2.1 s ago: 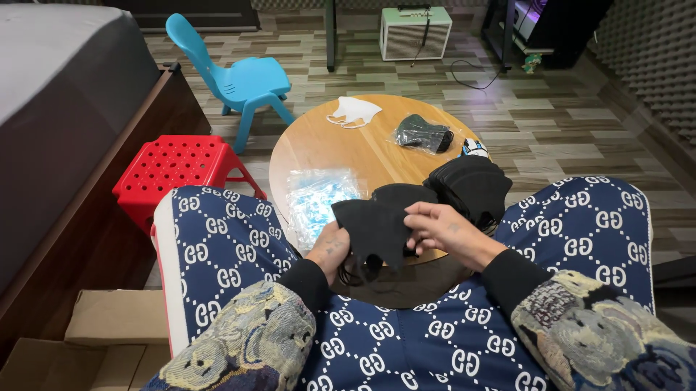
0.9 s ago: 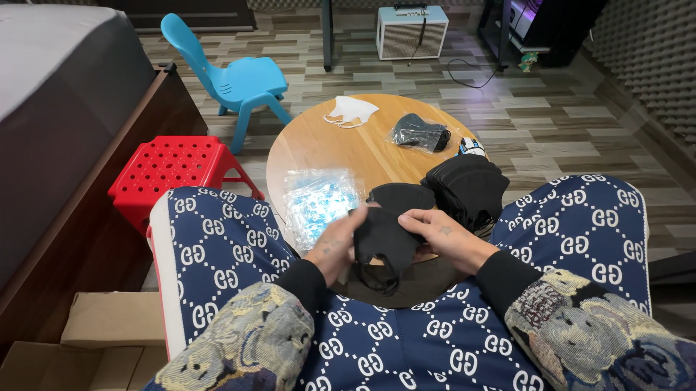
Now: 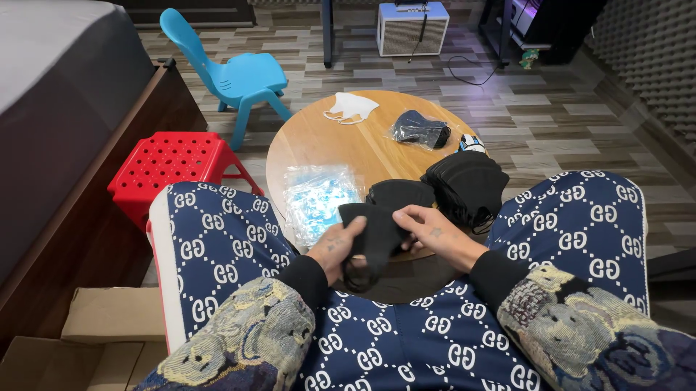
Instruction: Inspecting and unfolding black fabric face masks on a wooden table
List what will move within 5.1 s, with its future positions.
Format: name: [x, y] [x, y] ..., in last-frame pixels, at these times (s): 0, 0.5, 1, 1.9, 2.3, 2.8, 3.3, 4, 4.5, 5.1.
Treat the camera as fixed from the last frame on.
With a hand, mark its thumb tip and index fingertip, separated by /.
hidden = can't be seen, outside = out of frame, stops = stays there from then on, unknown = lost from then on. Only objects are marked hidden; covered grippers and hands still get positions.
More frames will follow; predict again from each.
bunch of black face masks: [373, 231] [360, 229] [360, 229] [342, 219] [357, 220] [374, 227] [385, 232] [387, 230] [360, 226] [361, 226]
black fabric face mask: [400, 195] [400, 195] [400, 195] [398, 212] [377, 228] hidden hidden hidden hidden hidden
left hand: [370, 214]/[363, 227] [356, 211]/[349, 222] [353, 212]/[346, 223] [332, 203]/[326, 216] [372, 205]/[365, 218] [360, 174]/[364, 205] [366, 195]/[376, 198] [372, 191]/[383, 204] [354, 213]/[348, 223] [357, 208]/[345, 219]
right hand: [395, 216]/[390, 221] [402, 235]/[406, 214] [410, 222]/[414, 214] [423, 205]/[424, 196] [402, 221]/[404, 215] [403, 217]/[397, 225] [402, 214]/[396, 225] [401, 208]/[394, 222] [411, 216]/[406, 207] [404, 229]/[407, 217]

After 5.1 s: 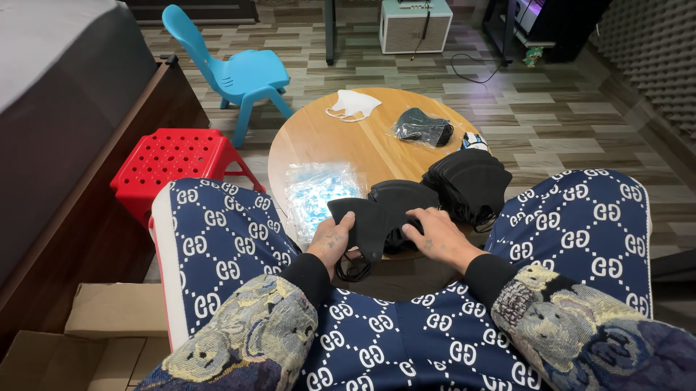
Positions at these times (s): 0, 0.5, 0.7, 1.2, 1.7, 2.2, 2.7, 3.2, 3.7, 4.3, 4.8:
bunch of black face masks: [363, 224] [363, 226] [363, 226] [365, 227] [363, 224] [362, 222] [377, 225] [387, 222] [388, 226] [384, 228] [361, 227]
black fabric face mask: [402, 200] [402, 200] [402, 200] [404, 202] [408, 200] [381, 222] hidden hidden hidden hidden hidden
left hand: [360, 205]/[347, 217] [360, 209]/[348, 220] [359, 209]/[348, 220] [358, 211]/[346, 221] [354, 206]/[344, 218] [374, 201]/[362, 209] [367, 166]/[371, 200] [351, 184]/[361, 183] [353, 188]/[368, 195] [383, 207]/[382, 222] [355, 209]/[347, 221]
right hand: [407, 227]/[409, 215] [413, 217]/[415, 212] [417, 216]/[418, 211] [432, 211]/[440, 199] [446, 199]/[444, 193] [402, 217]/[404, 215] [401, 210]/[408, 213] [406, 204]/[396, 216] [401, 206]/[389, 219] [398, 202]/[396, 222] [415, 213]/[417, 201]

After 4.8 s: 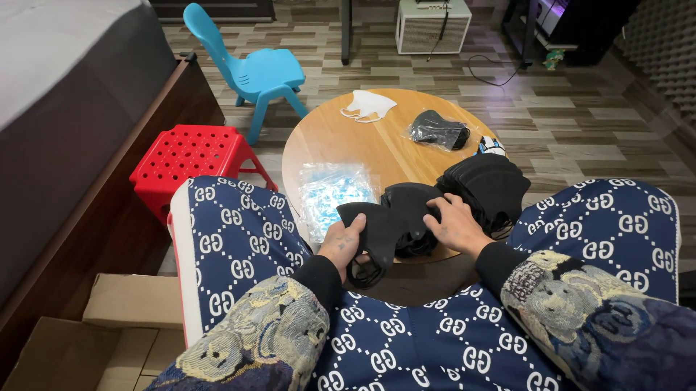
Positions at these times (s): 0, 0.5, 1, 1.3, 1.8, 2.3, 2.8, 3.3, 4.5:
bunch of black face masks: [373, 228] [374, 229] [376, 229] [376, 228] [363, 217] [386, 227] [397, 228] [405, 226] [378, 226]
black fabric face mask: [411, 203] [411, 203] [423, 199] [427, 199] [435, 197] [403, 225] hidden hidden hidden
left hand: [369, 210]/[359, 222] [372, 209]/[361, 222] [372, 211]/[361, 223] [371, 209]/[362, 221] [355, 199]/[352, 214] [396, 203]/[390, 216] [393, 199]/[392, 215] [374, 193]/[386, 192] [373, 214]/[364, 224]
right hand: [429, 216]/[431, 205] [435, 213]/[440, 203] [454, 200]/[455, 194] [456, 196]/[457, 192] [455, 190]/[453, 183] [417, 217]/[423, 219] [416, 211]/[417, 210] [422, 209]/[410, 221] [424, 213]/[422, 209]

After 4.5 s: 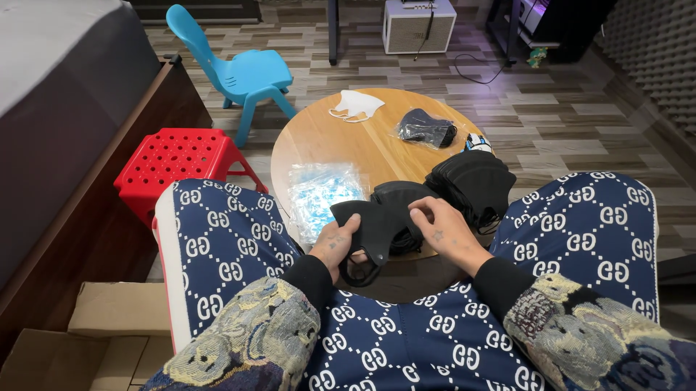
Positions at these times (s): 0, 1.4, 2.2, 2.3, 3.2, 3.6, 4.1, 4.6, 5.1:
bunch of black face masks: [369, 226] [370, 229] [356, 214] [356, 212] [383, 227] [388, 228] [391, 225] [388, 229] [366, 225]
black fabric face mask: [401, 200] [401, 200] [413, 216] [393, 227] hidden hidden hidden hidden hidden
left hand: [363, 214]/[354, 224] [365, 215]/[353, 223] [346, 201]/[339, 215] [362, 202]/[355, 216] [368, 176]/[381, 207] [380, 196]/[383, 213] [358, 188]/[376, 186] [386, 211]/[387, 221] [358, 208]/[354, 215]
right hand: [414, 211]/[411, 208] [422, 227]/[424, 219] [433, 202]/[430, 188] [418, 212]/[412, 201] [407, 212]/[414, 212] [406, 207]/[402, 218] [407, 208]/[396, 220] [404, 207]/[397, 216] [414, 228]/[414, 214]

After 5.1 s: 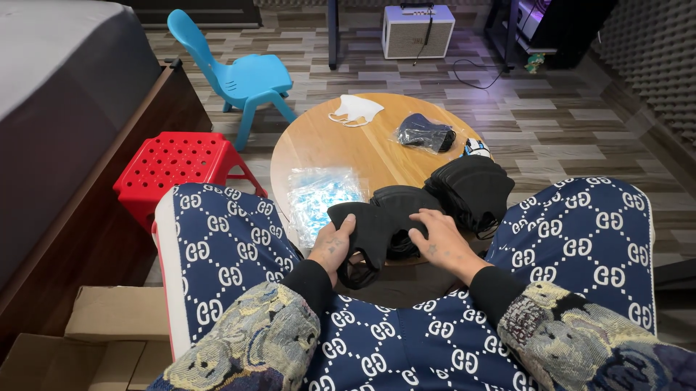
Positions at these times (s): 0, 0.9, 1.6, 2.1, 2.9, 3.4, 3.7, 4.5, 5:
bunch of black face masks: [365, 228] [365, 228] [361, 223] [369, 228] [382, 227] [390, 228] [393, 228] [392, 229] [365, 226]
black fabric face mask: [405, 204] [405, 204] [409, 211] [385, 226] hidden hidden hidden hidden hidden
left hand: [358, 211]/[354, 218] [361, 211]/[353, 219] [345, 208]/[337, 219] [372, 214]/[370, 212] [375, 196]/[370, 209] [355, 193]/[367, 190] [361, 195]/[375, 195] [383, 192]/[391, 202] [363, 217]/[355, 223]
right hand: [414, 231]/[413, 218] [415, 231]/[417, 224] [439, 205]/[440, 189] [405, 215]/[405, 209] [406, 216]/[410, 205] [408, 213]/[399, 220] [408, 213]/[397, 225] [407, 207]/[402, 223] [412, 224]/[413, 216]

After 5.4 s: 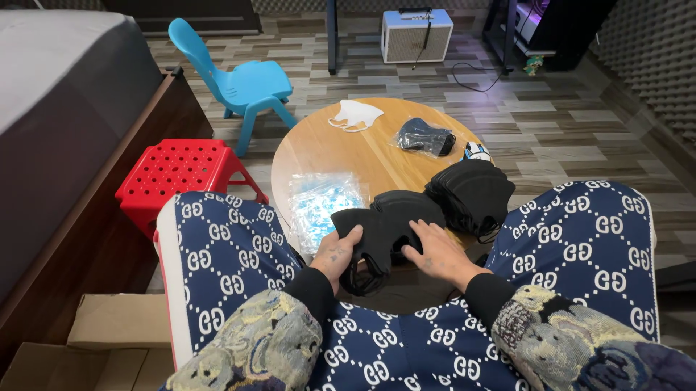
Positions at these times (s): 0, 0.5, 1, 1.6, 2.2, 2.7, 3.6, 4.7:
bunch of black face masks: [368, 234] [367, 232] [368, 230] [357, 219] [385, 233] [387, 233] [388, 232] [362, 226]
black fabric face mask: [408, 210] [408, 210] [409, 217] [389, 246] hidden hidden hidden hidden
left hand: [367, 221]/[355, 226] [368, 221]/[354, 227] [366, 218]/[356, 224] [371, 210]/[364, 217] [394, 222]/[384, 222] [381, 210]/[378, 221] [392, 221]/[388, 228] [357, 216]/[351, 222]
right hand: [406, 247]/[412, 223] [415, 237]/[420, 231] [434, 222]/[439, 212] [407, 226]/[401, 215] [405, 219]/[407, 217] [403, 214]/[399, 218] [405, 213]/[400, 217] [407, 239]/[411, 225]

